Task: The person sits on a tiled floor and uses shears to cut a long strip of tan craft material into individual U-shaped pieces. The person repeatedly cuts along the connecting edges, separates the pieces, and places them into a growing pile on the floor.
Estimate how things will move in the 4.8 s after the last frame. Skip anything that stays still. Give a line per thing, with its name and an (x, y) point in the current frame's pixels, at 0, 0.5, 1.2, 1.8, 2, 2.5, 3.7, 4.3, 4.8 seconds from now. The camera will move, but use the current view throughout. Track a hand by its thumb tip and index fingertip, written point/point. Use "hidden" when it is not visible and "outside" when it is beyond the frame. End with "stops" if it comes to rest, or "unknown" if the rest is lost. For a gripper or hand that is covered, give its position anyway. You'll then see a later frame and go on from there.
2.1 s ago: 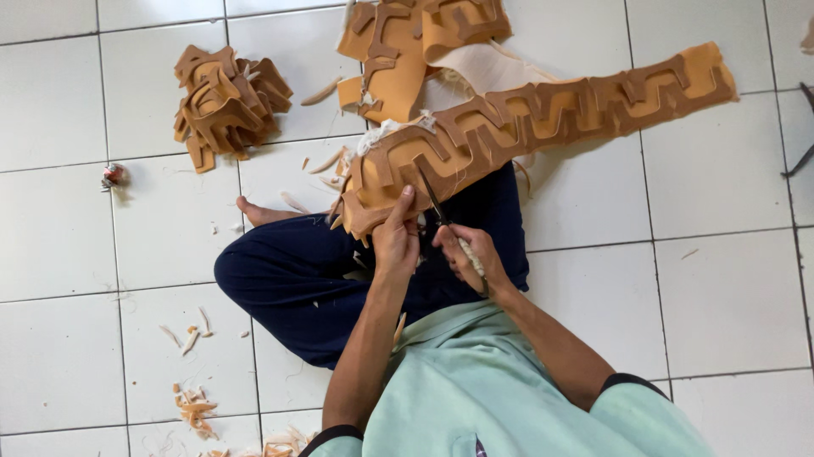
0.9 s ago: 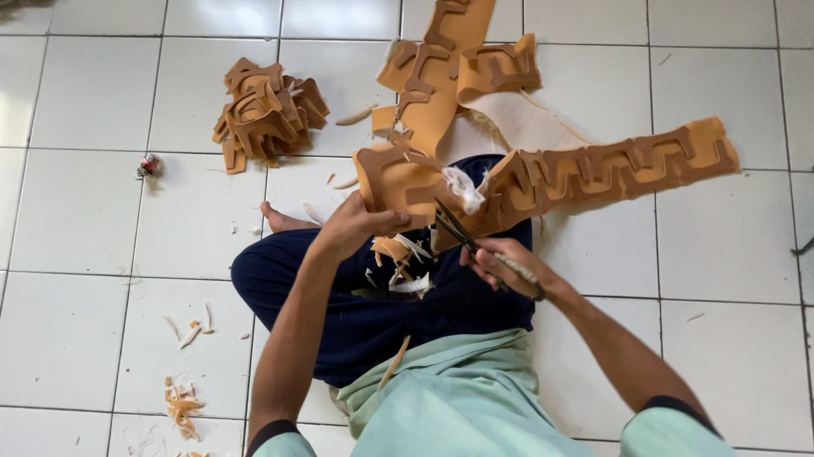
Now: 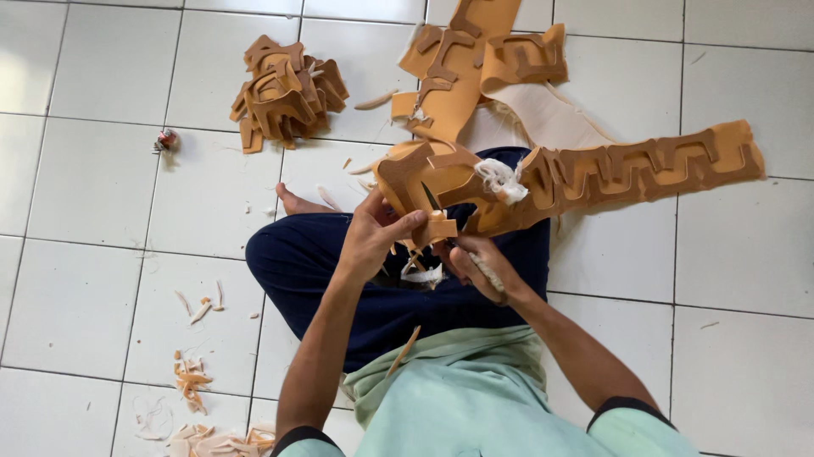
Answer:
shears with a wrapped handle: (458, 244) (462, 265) (444, 273) (436, 280) (435, 272) (444, 249) (429, 248) (437, 257) (438, 252)
long tan patterned strip: (579, 175) (575, 176) (554, 179) (555, 180) (555, 178) (555, 182) (562, 184) stops
tan U-shaped piece: hidden hidden hidden (428, 246) (424, 250) (390, 269) (344, 223) (354, 220) (387, 231)
left hand: (420, 214)/(414, 185) (388, 190)/(399, 184) (398, 220)/(392, 195) (395, 231)/(389, 204) (387, 234)/(384, 211) (371, 236)/(378, 203) (373, 223)/(374, 210) (387, 247)/(376, 201) (395, 235)/(387, 215)
right hand: (456, 250)/(438, 257) (454, 269)/(456, 286) (435, 275)/(423, 279) (420, 271)/(414, 283) (418, 268)/(423, 283) (440, 262)/(444, 260) (426, 260)/(425, 269) (436, 272)/(443, 279) (433, 264)/(439, 280)

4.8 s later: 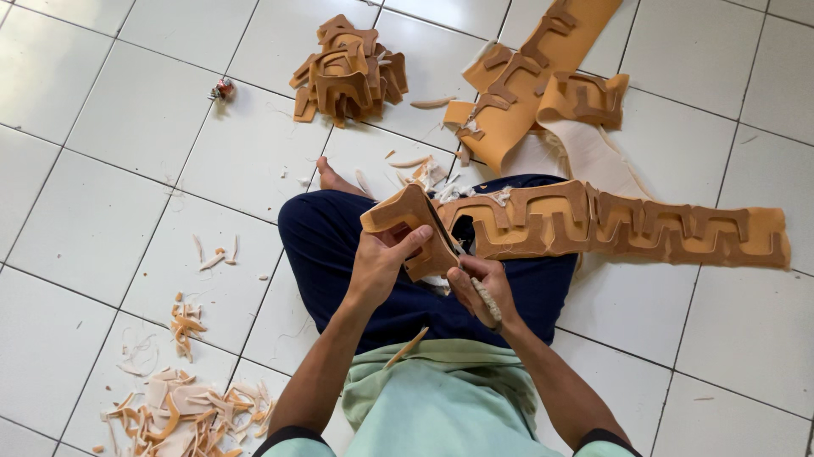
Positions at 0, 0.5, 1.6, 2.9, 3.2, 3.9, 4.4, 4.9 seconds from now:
shears with a wrapped handle: (459, 259) (460, 252) (481, 266) (453, 276) (454, 275) (466, 262) (449, 266) (445, 275)
long tan patterned strip: (600, 225) (600, 225) (600, 225) (590, 220) (591, 220) (618, 226) stops
tan U-shaped piece: (415, 226) (427, 237) (369, 72) stops
tan U-shaped piece: hidden hidden hidden (399, 210) (400, 214) (393, 213) (379, 215) (368, 195)
left hand: (425, 231)/(420, 210) (415, 217)/(419, 199) (355, 135)/(346, 141) (422, 209)/(419, 205) (424, 214)/(423, 210) (410, 213)/(411, 211) (404, 217)/(404, 208) (394, 224)/(386, 188)
right hand: (452, 269)/(452, 287) (451, 262)/(440, 268) (485, 264)/(470, 285) (445, 284)/(436, 291) (448, 278)/(441, 298) (458, 267)/(452, 282) (445, 278)/(434, 284) (449, 290)/(426, 285)

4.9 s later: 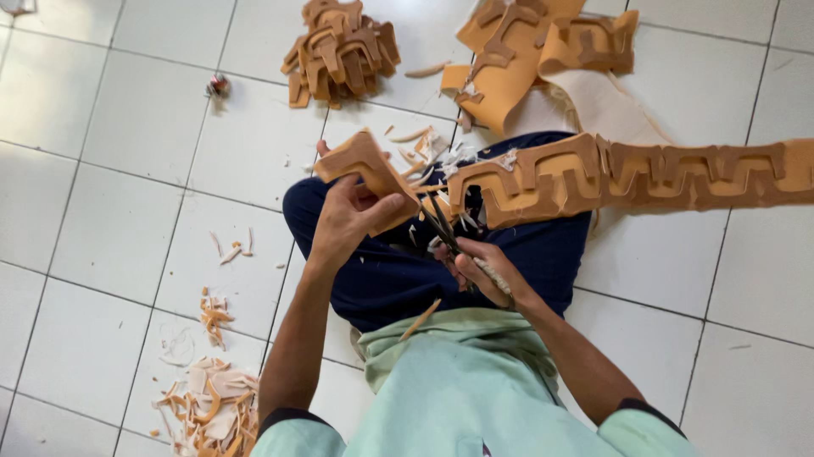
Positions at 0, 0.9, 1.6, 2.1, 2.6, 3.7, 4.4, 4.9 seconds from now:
shears with a wrapped handle: (454, 246) (467, 243) (467, 233) (481, 223) (497, 232) (528, 253) (506, 226) (515, 230)
long tan patterned strip: (630, 176) (630, 176) (630, 176) (630, 176) (630, 176) (626, 145) (608, 164) (598, 164)
tan U-shaped piece: (369, 174) (416, 204) (426, 222) (424, 209) (363, 59) stops
left hand: (396, 199)/(386, 164) (426, 208)/(425, 191) (420, 200)/(418, 179) (415, 192)/(416, 169) (364, 118)/(363, 113) (508, 145)/(505, 137) (477, 191)/(473, 182) (457, 179)/(459, 175)
right hand: (458, 260)/(437, 258) (458, 252)/(460, 268) (463, 240)/(458, 252) (479, 232)/(483, 253) (501, 233)/(486, 251) (530, 255)/(506, 261) (501, 223)/(491, 244) (517, 232)/(498, 246)

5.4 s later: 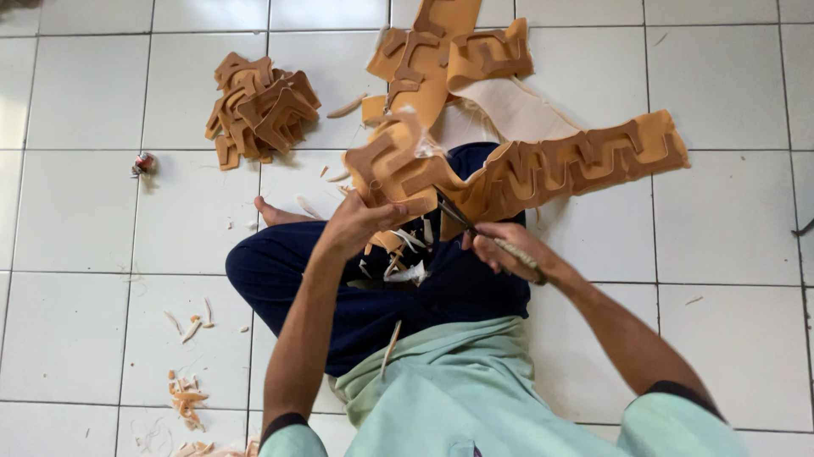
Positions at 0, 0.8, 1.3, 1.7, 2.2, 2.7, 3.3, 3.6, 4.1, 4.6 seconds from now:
shears with a wrapped handle: (474, 231) (478, 231) (467, 250) (436, 274) (426, 259) (439, 223) (407, 241) (414, 243) (427, 253) (425, 252)
long tan patterned strip: (524, 171) (525, 175) (522, 178) (509, 180) (513, 181) (527, 181) stops
tan U-shaped piece: hidden hidden (412, 221) (414, 235) (398, 246) (362, 248) (313, 216) (318, 218) (331, 213) (362, 229)
left hand: (404, 209)/(401, 191) (404, 211)/(398, 187) (380, 198)/(389, 185) (372, 217)/(370, 199) (365, 227)/(366, 199) (336, 232)/(338, 216) (339, 211)/(338, 198) (350, 220)/(348, 205) (370, 245)/(352, 195) (369, 231)/(369, 215)
right hand: (474, 239)/(471, 252) (468, 237)/(467, 245) (441, 251)/(447, 249) (420, 268)/(414, 281) (418, 264)/(423, 280) (435, 233)/(443, 246) (402, 253)/(400, 256) (405, 254)/(411, 261) (425, 266)/(425, 269) (416, 265)/(410, 265)

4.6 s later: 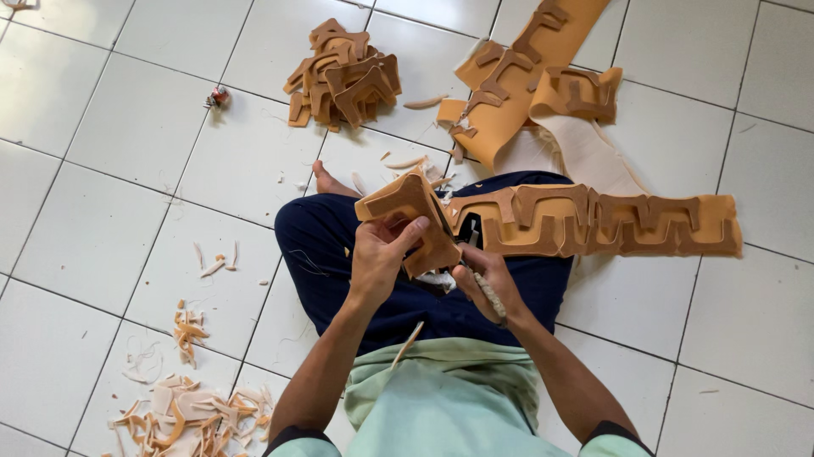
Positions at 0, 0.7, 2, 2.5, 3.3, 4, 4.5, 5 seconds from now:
shears with a wrapped handle: (466, 260) (462, 254) (460, 261) (463, 251) (492, 251) (497, 274) (486, 280) (461, 274)
long tan patterned strip: (589, 222) (589, 222) (589, 222) (589, 222) (589, 222) (573, 219) (583, 213) (568, 212)
tan U-shaped piece: (415, 218) (430, 241) (405, 203) (403, 207) (379, 138) (352, 78) stops
left hand: (422, 222)/(425, 207) (421, 219)/(419, 204) (399, 201)/(393, 190) (389, 204)/(386, 191) (359, 150)/(339, 128) (446, 222)/(425, 220) (433, 196)/(438, 197) (431, 200)/(424, 188)
right hand: (456, 269)/(444, 268) (455, 263)/(443, 261) (498, 255)/(441, 280) (441, 264)/(464, 238) (483, 252)/(471, 255) (489, 278)/(475, 278) (476, 283)/(471, 285) (456, 276)/(442, 283)

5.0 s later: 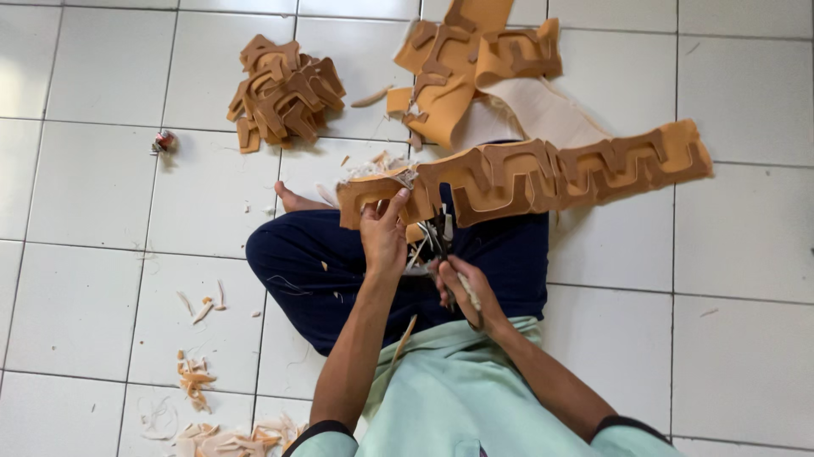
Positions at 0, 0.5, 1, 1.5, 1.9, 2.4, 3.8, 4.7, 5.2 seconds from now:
shears with a wrapped handle: (446, 260) (449, 257) (469, 235) (515, 170) (433, 249) (441, 252) (450, 249) (460, 241) (477, 225)
long tan patterned strip: (532, 178) (532, 178) (563, 177) stops
tan U-shaped piece: (382, 196) (387, 208) (377, 217) (366, 224) (343, 210) (350, 212) (388, 224) (387, 241) (396, 243)
left hand: (400, 196)/(391, 184) (404, 206)/(396, 198) (404, 219)/(393, 207) (392, 227)/(384, 221) (361, 205)/(357, 194) (379, 219)/(377, 208) (402, 222)/(403, 207) (396, 224)/(396, 208) (401, 228)/(402, 218)
right hand: (442, 264)/(431, 273) (441, 259)/(439, 276) (444, 236)/(453, 237) (489, 169)/(504, 166) (429, 254)/(423, 259) (438, 261)/(436, 272) (451, 265)/(431, 263) (458, 256)/(448, 255) (445, 238)/(456, 223)

